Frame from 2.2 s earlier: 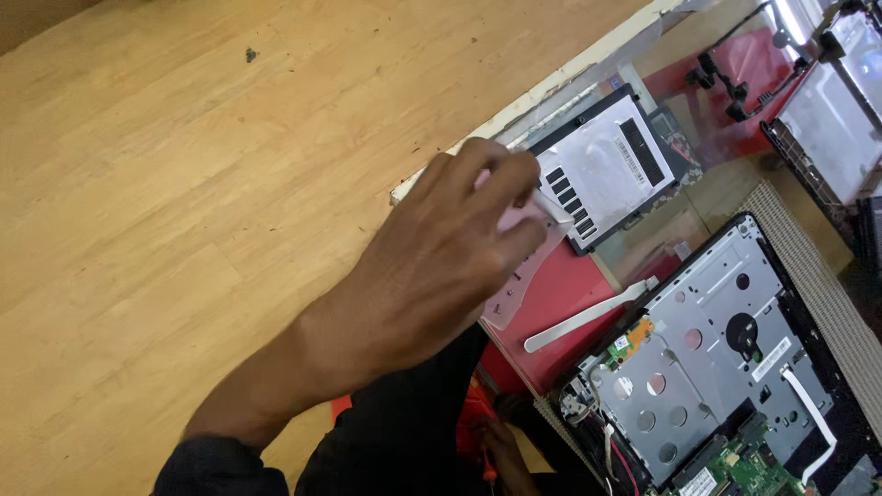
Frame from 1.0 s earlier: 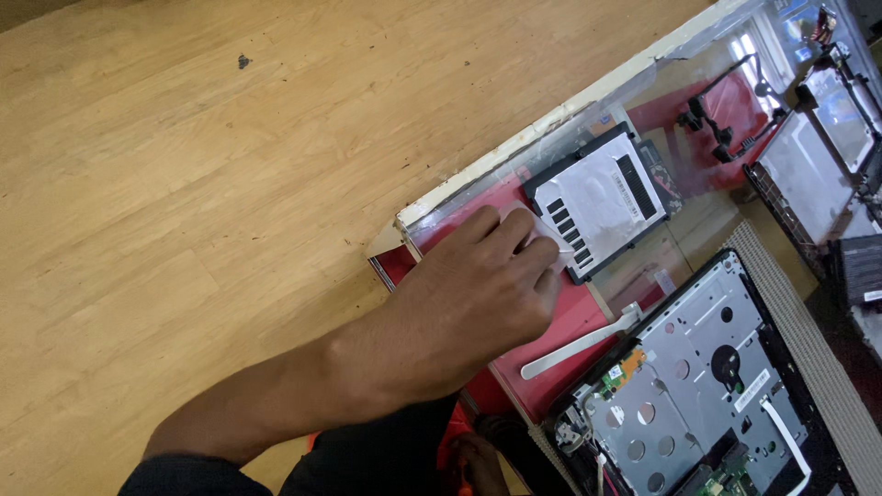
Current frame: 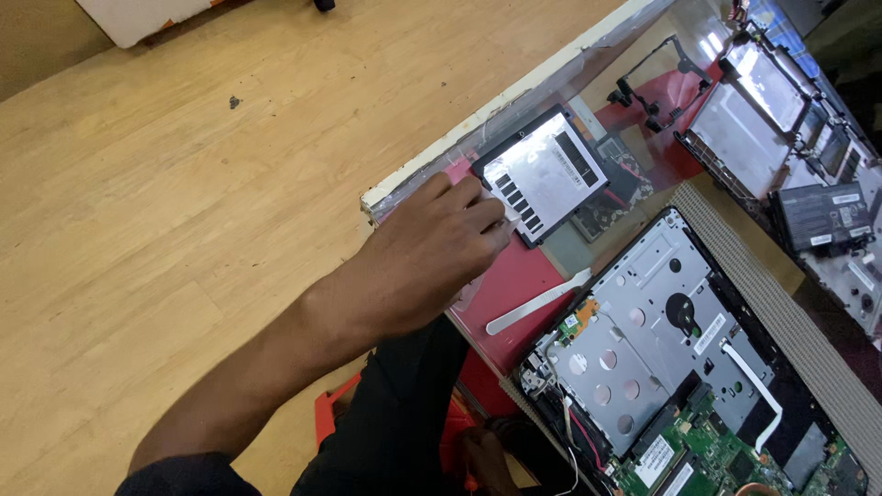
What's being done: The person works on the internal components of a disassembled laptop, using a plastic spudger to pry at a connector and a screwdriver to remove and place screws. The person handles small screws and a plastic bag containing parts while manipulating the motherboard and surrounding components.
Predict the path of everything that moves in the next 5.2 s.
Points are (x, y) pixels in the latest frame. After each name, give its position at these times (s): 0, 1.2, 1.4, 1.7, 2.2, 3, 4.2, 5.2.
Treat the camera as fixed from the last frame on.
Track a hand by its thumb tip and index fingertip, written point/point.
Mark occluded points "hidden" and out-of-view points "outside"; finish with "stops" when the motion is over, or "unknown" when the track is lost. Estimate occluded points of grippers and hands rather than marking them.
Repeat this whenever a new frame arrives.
left hand: (459, 254)/(492, 247) (458, 260)/(499, 237) (472, 260)/(487, 249) (508, 248)/(495, 243) (501, 247)/(493, 248) (477, 461)/(490, 459) outside outside/(519, 494)
right hand: (464, 442)/(456, 449) (461, 443)/(456, 456) (459, 448)/(459, 456) (455, 446)/(444, 441) (449, 475)/(448, 476) outside outside outside

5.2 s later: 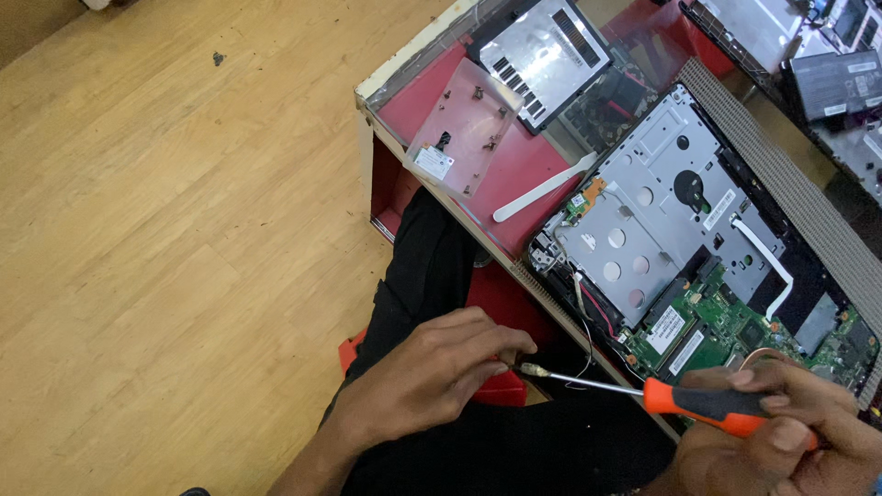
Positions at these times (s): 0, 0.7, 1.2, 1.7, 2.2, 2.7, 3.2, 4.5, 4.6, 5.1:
orange and black screwdriver: (675, 400) (685, 397) (674, 397) (673, 397) (685, 396) (693, 417) (688, 394) (707, 416) (708, 415) (746, 381)
small dark screw: (517, 365) (526, 350) (519, 354) (521, 356) (530, 347) (535, 362) (526, 353) (536, 351) (535, 345) (552, 320)
left hand: (509, 373)/(538, 353) (511, 358)/(535, 337) (512, 362)/(536, 342) (522, 362)/(541, 345) (518, 354)/(535, 350) (526, 365)/(541, 364) (530, 372)/(542, 352) (528, 357)/(536, 347) (527, 351)/(536, 341) (525, 320)/(531, 312)
right hand: (787, 425)/(785, 414) (813, 439)/(800, 424) (777, 417)/(777, 411) (785, 414)/(773, 409) (804, 427)/(798, 427) (821, 450)/(810, 449) (812, 424)/(803, 414) (845, 486)/(843, 456) (847, 480)/(841, 438) (789, 431)/(871, 424)

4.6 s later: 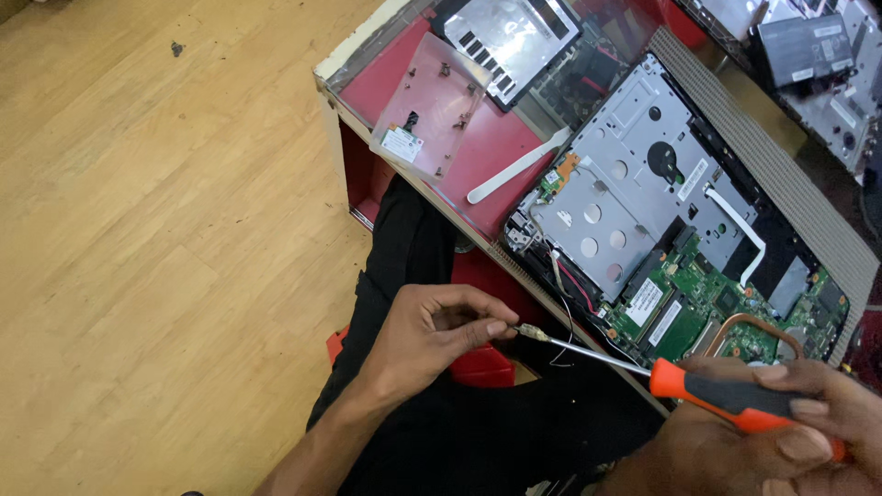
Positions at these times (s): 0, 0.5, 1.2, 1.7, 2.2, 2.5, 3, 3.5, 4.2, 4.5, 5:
orange and black screwdriver: (684, 384) (718, 349) outside (850, 131) (761, 158) (749, 163) (741, 173) (747, 154) (611, 193) (603, 189) (626, 201)
small dark screw: (514, 327) (527, 300) (718, 179) (697, 185) hidden hidden hidden hidden hidden hidden hidden
left hand: (506, 333)/(515, 323) (502, 302)/(507, 294) (549, 259)/(562, 215) (549, 265)/(544, 209) (557, 257)/(567, 200) (553, 257)/(566, 205) (549, 259)/(569, 205) (551, 258)/(569, 203) (616, 234)/(605, 202) (628, 210)/(632, 202) (621, 227)/(632, 216)
right hand: (814, 438)/(809, 398) (761, 394)/(837, 382) outside (804, 142)/(880, 81) (708, 179)/(775, 121) (701, 186)/(763, 123) (694, 211)/(751, 121) (682, 175)/(743, 108) (661, 205)/(656, 186) (639, 194)/(625, 187) (646, 239)/(639, 224)

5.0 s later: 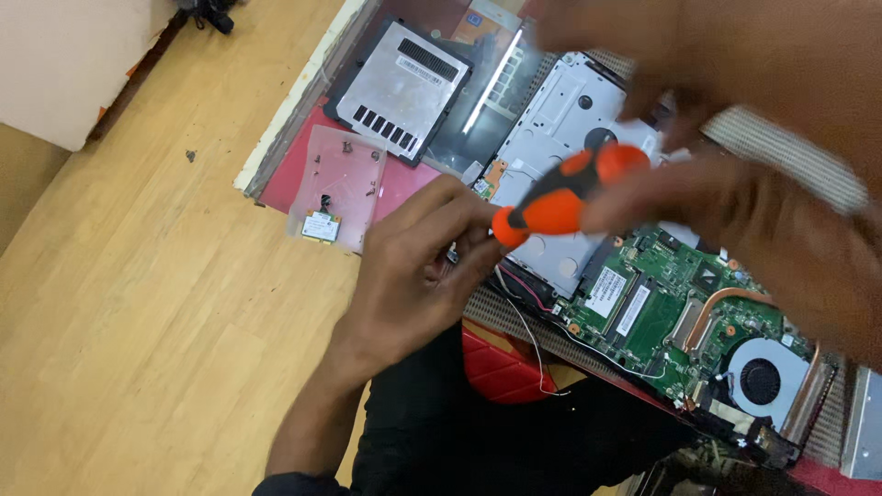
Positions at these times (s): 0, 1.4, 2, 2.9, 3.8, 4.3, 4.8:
orange and black screwdriver: (551, 204) (499, 234) (544, 217) (540, 213) (640, 185) (633, 216) (698, 242)
left hand: (504, 246)/(503, 236) (477, 242)/(498, 239) (420, 286)/(434, 266) (443, 305)/(459, 288) (444, 308)/(460, 287) (444, 307)/(461, 291) (365, 302)/(370, 286)

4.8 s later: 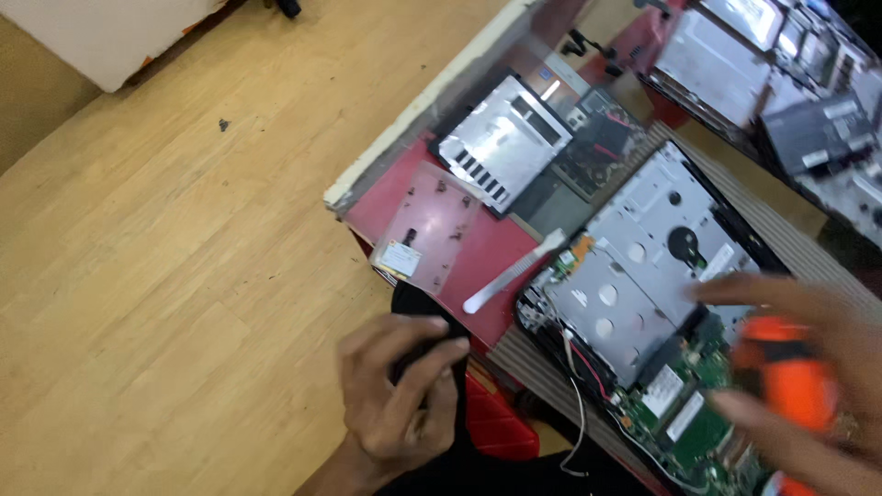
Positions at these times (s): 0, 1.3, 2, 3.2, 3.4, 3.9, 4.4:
translucent plastic parts tray: (426, 229) (435, 239) (438, 239) stops
orange and black screwdriver: (786, 372) (626, 317) (628, 320) (689, 283) (684, 266) (685, 345) (668, 307)
left hand: (452, 354)/(462, 340) (402, 296)/(366, 225) (399, 288)/(378, 224) (406, 292)/(382, 229) (403, 290)/(379, 229) (393, 323)/(391, 301) (475, 355)/(493, 350)
right hand: (677, 397)/(660, 286) (590, 320)/(569, 278) (588, 314)/(569, 278) (690, 292)/(791, 238) (690, 247)/(789, 206) (706, 417)/(701, 327) (715, 351)/(665, 273)

